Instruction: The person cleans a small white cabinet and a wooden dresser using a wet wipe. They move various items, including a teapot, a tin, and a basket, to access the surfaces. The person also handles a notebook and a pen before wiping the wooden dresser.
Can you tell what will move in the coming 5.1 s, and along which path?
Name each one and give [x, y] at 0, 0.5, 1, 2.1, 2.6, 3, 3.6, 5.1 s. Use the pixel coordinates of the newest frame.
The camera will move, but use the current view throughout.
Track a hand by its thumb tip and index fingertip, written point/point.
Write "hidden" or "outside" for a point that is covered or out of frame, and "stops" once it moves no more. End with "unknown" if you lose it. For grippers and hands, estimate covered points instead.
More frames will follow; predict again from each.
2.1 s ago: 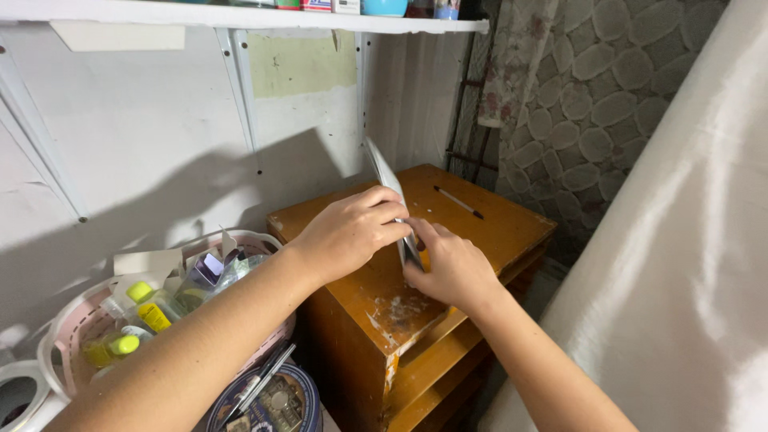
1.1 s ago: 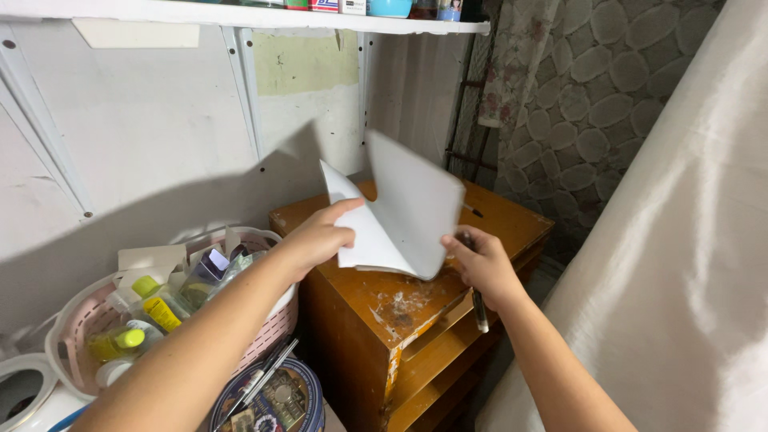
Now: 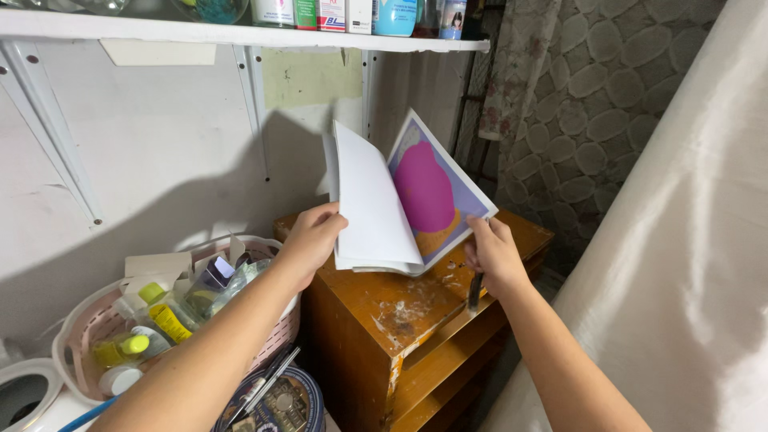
white notebook: [402, 202] [405, 195] [394, 183] [404, 194] [354, 199] [254, 212] [134, 292] outside
black pen: [476, 286] [472, 290] [468, 270] [480, 272] [441, 272] [369, 291] [280, 346] outside
left hand: [347, 220]/[358, 212] [356, 219]/[363, 215] [382, 213]/[373, 213] [324, 216]/[320, 204] [304, 232]/[314, 205] [214, 231]/[214, 203] [35, 359]/[54, 318] outside
right hand: [470, 217]/[464, 226] [476, 224]/[474, 234] [425, 208]/[428, 194] [471, 207]/[460, 207] [393, 221]/[412, 202] [314, 239]/[320, 242] [275, 294]/[277, 263] outside

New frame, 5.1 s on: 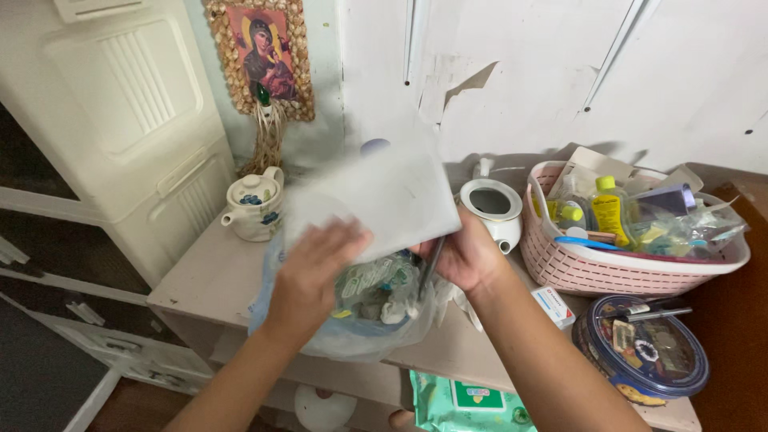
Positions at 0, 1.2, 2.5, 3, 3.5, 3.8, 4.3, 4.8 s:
white notebook: [374, 198] [429, 216] [482, 206] stops
black pen: [428, 270] [538, 282] [669, 323] [626, 336] stops
left hand: [318, 254]/[347, 220] [415, 197]/[408, 149] [655, 327]/[666, 310] [628, 313]/[625, 304] outside outside outside [767, 300]/outside
right hand: [435, 208]/[428, 182] [533, 214]/[527, 208] [732, 333]/[718, 323] [623, 364]/[659, 335] outside outside outside outside

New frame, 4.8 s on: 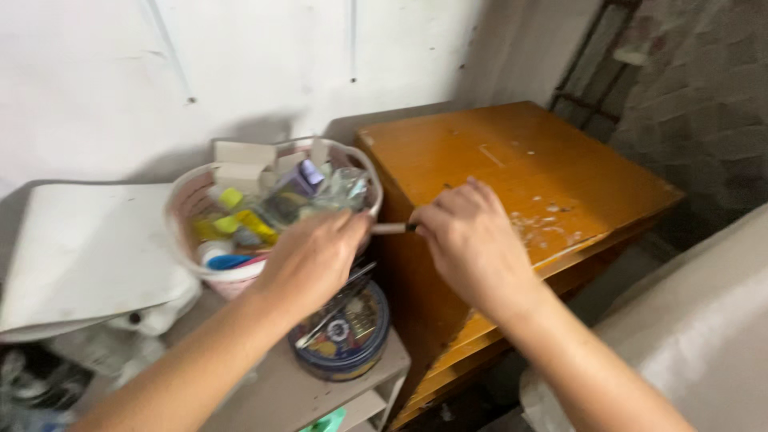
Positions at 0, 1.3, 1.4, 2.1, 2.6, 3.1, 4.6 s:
pale pink pen with black ends: [386, 228] [325, 317] stops
white wet wipe: hidden [96, 386] [93, 400] [418, 202] [447, 180] [408, 169] [452, 182]
thin toothpick: [491, 156] [491, 156] [491, 156] [491, 156] [476, 167] hidden hidden
left hand: [355, 243]/[359, 228] [99, 402]/[109, 387] [101, 384]/[111, 366] [415, 204]/[429, 163] [442, 196]/[447, 168] [294, 208]/[289, 191] [458, 198]/[455, 147]
right hand: [421, 235]/[418, 216] [175, 392]/[157, 334] [163, 395]/[152, 322] [431, 196]/[420, 187] [487, 174]/[492, 172] [310, 199]/[322, 189] [483, 246]/[476, 221]

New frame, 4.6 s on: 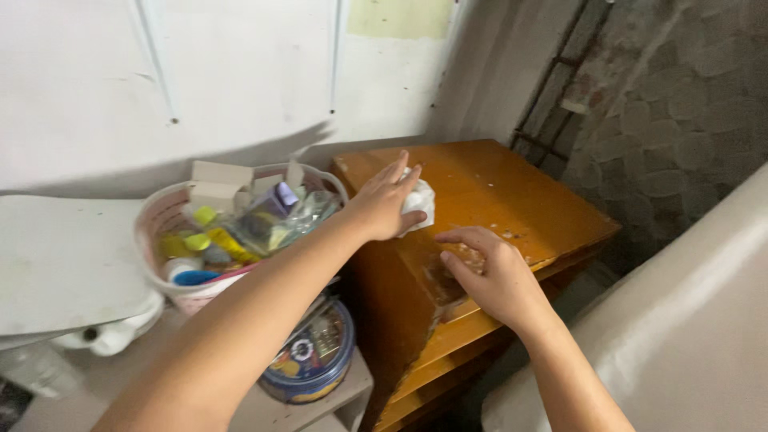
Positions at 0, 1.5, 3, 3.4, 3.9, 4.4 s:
white wet wipe: [418, 202] [403, 189] [473, 260] [477, 272] [424, 225] [381, 180]
left hand: [424, 218]/[421, 172] [406, 220]/[412, 207] [454, 269]/[450, 271] [453, 286]/[452, 284] [405, 238]/[411, 240] [408, 202]/[391, 184]
right hand: [444, 258]/[439, 236] [516, 221]/[519, 208] [499, 228]/[491, 211] [502, 226]/[495, 209] [499, 225]/[501, 204] [530, 222]/[547, 190]

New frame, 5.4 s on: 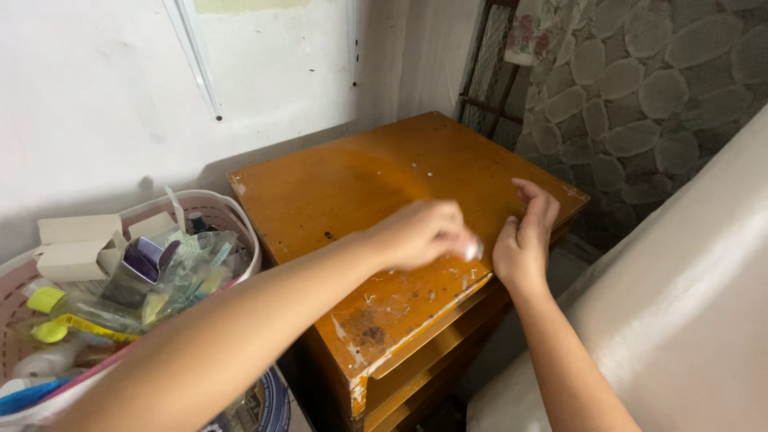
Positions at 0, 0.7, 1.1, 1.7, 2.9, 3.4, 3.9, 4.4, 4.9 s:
white wet wipe: [472, 248] [460, 293] [492, 259] [466, 238] [419, 295] [401, 315] [368, 309] [332, 305] [358, 282]
left hand: [466, 251]/[466, 247] [447, 295]/[448, 294] [492, 263]/[495, 255] [464, 240]/[466, 236] [417, 298]/[405, 293] [399, 319]/[390, 314] [362, 266]/[387, 233] [345, 221]/[348, 215] [342, 224]/[342, 219]
right hand: [517, 222]/[519, 183] [522, 224]/[523, 179] [524, 221]/[526, 179] [518, 221]/[511, 184] [464, 223]/[451, 192] [441, 230]/[443, 212] [393, 309]/[374, 291] [363, 307]/[356, 295] [387, 290]/[378, 275]

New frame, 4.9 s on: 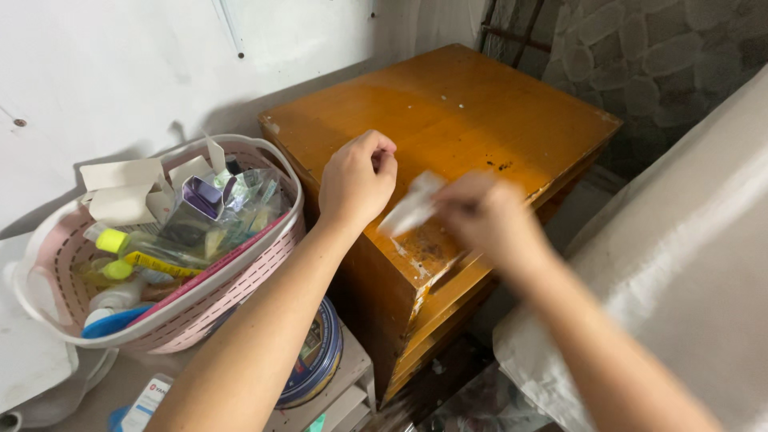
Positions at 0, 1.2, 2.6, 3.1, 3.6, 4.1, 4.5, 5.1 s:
white wet wipe: [413, 205] [450, 161] [495, 135] [458, 221] [394, 211] [458, 191] [490, 149] [493, 93]
left hand: [390, 153]/[388, 149] [381, 149]/[383, 147] [386, 150]/[387, 150] [391, 155]/[392, 154] [384, 145]/[388, 144] [409, 154]/[416, 155] [513, 200]/[542, 172] [535, 111]/[542, 99]
right hand: [442, 211]/[432, 197] [478, 169]/[473, 157] [515, 143]/[510, 133] [493, 230]/[483, 215] [413, 231]/[402, 217] [490, 201]/[481, 186] [528, 180]/[548, 133] [578, 189]/[589, 134]

